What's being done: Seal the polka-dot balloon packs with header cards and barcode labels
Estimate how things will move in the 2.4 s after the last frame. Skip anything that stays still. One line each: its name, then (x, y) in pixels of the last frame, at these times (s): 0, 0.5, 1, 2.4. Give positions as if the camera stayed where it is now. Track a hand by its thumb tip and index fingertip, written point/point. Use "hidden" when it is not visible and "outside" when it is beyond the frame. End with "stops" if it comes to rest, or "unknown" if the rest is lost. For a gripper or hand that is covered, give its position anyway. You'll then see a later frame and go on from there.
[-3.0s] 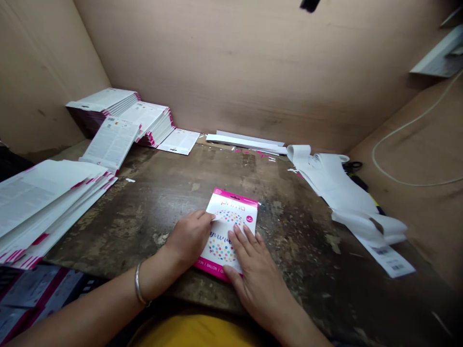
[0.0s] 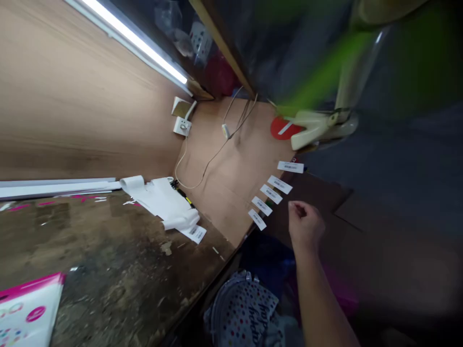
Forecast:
stack of polka-dot balloon packs: (25, 316) (25, 316) outside outside
small white barcode label: (262, 205) (259, 206) (161, 248) outside
right hand: (287, 202)/(288, 204) (265, 205)/(267, 209) (167, 256)/(167, 256) outside

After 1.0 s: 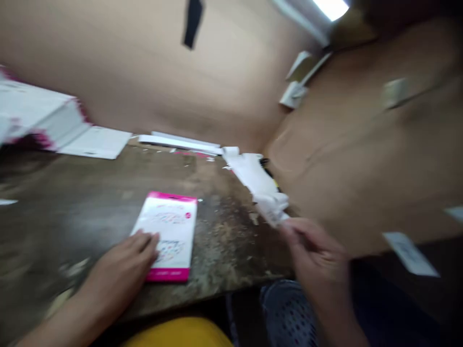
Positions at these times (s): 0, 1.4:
white paper band strip: (168, 231) (144, 232)
small white barcode label: (279, 219) (160, 229)
right hand: (284, 229)/(282, 229) (157, 230)/(166, 234)

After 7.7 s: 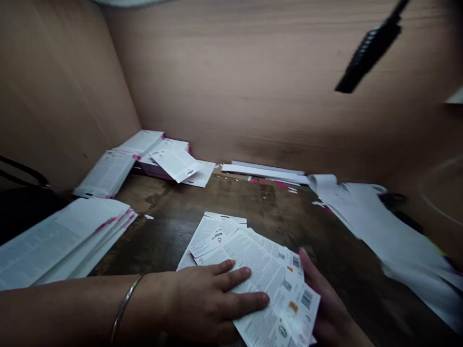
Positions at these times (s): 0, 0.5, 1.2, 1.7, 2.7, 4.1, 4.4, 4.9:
stack of polka-dot balloon packs: (257, 280) (256, 300) (242, 309) (242, 307) (258, 322) (293, 281) (271, 292) (274, 319)
single polka-dot balloon pack: (176, 162) (176, 162) (176, 162) (176, 162) (176, 162) (211, 205) hidden hidden
left hand: (237, 332)/(261, 309) (204, 267)/(207, 242) (198, 302)/(205, 274) (215, 300)/(216, 276) (208, 320)/(220, 297) (222, 199)/(222, 187) (225, 242)/(238, 241) (236, 308)/(239, 285)
right hand: (309, 261)/(266, 279) (293, 310)/(276, 292) (290, 310)/(280, 293) (284, 342)/(281, 279) (292, 331)/(282, 303) (307, 288)/(306, 278) (292, 296)/(283, 282) (287, 340)/(287, 285)

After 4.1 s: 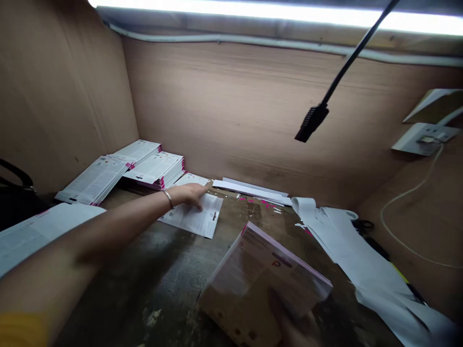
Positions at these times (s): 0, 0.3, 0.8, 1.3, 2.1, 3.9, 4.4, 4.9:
stack of polka-dot balloon packs: (262, 287) (239, 298) (238, 326) (215, 288) outside hidden hidden hidden
left hand: (206, 208)/(207, 196) (203, 246)/(215, 247) (207, 310)/(213, 289) outside/(228, 279) (201, 331)/(198, 326) (235, 190)/(234, 186) (233, 187)/(231, 185) (240, 195)/(240, 195)
right hand: (273, 292)/(274, 284) (256, 297)/(252, 286) (248, 335)/(255, 289) (229, 314)/(224, 284) outside/(219, 346) unknown

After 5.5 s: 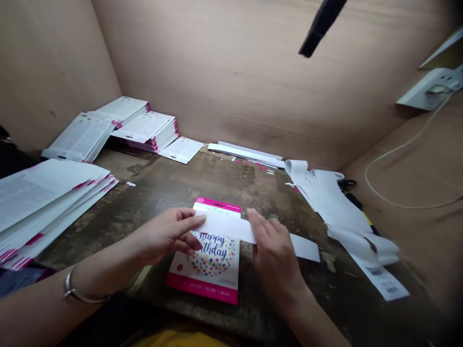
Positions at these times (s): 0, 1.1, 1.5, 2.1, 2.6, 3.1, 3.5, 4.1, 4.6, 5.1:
stack of polka-dot balloon packs: (208, 251) (212, 250) (208, 249) (206, 246) (212, 251) (213, 257) (213, 257) (230, 246) (219, 251) (219, 254)
white paper band strip: (250, 232) (217, 240) (258, 245) (255, 251) (244, 251) (248, 253) (227, 250) (229, 247) (217, 244) (216, 245)
left hand: (205, 214)/(202, 219) (187, 267)/(196, 257) (188, 266)/(198, 259) (196, 229)/(189, 219) (209, 241)/(203, 226) (214, 245)/(203, 226) (207, 249)/(194, 222) (196, 235)/(210, 234) (187, 232)/(190, 233) (203, 243)/(205, 243)
right hand: (258, 236)/(249, 212) (214, 229)/(217, 240) (216, 245)/(212, 234) (212, 269)/(208, 247) (251, 249)/(254, 246) (250, 267)/(245, 250) (242, 261)/(246, 238) (247, 256)/(240, 239) (232, 251)/(227, 240) (230, 254)/(224, 246)

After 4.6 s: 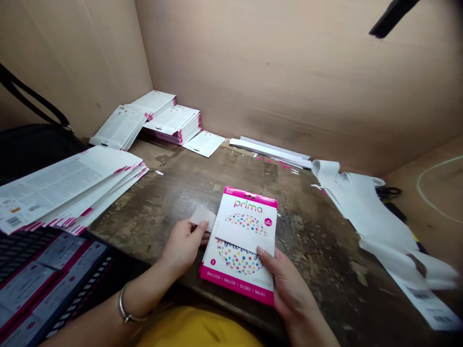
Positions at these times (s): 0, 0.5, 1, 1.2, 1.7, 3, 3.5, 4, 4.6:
stack of polka-dot balloon packs: (242, 244) (242, 246) (240, 244) (238, 241) (238, 243) (226, 238) (231, 238) (227, 238) (231, 238)
white paper band strip: (239, 237) (237, 238) (234, 237) (231, 226) (233, 233) (220, 229) (228, 232) (220, 229) (223, 229)
left hand: (211, 222)/(213, 223) (225, 234)/(226, 235) (225, 231)/(227, 230) (224, 233)/(227, 231) (224, 233)/(227, 230) (204, 226)/(204, 228) (222, 240)/(227, 236) (204, 229)/(204, 226) (212, 231)/(216, 233)
right hand: (257, 246)/(249, 235) (255, 248)/(246, 240) (236, 273)/(237, 241) (220, 266)/(227, 234) (244, 283)/(240, 247) (223, 279)/(225, 241) stops

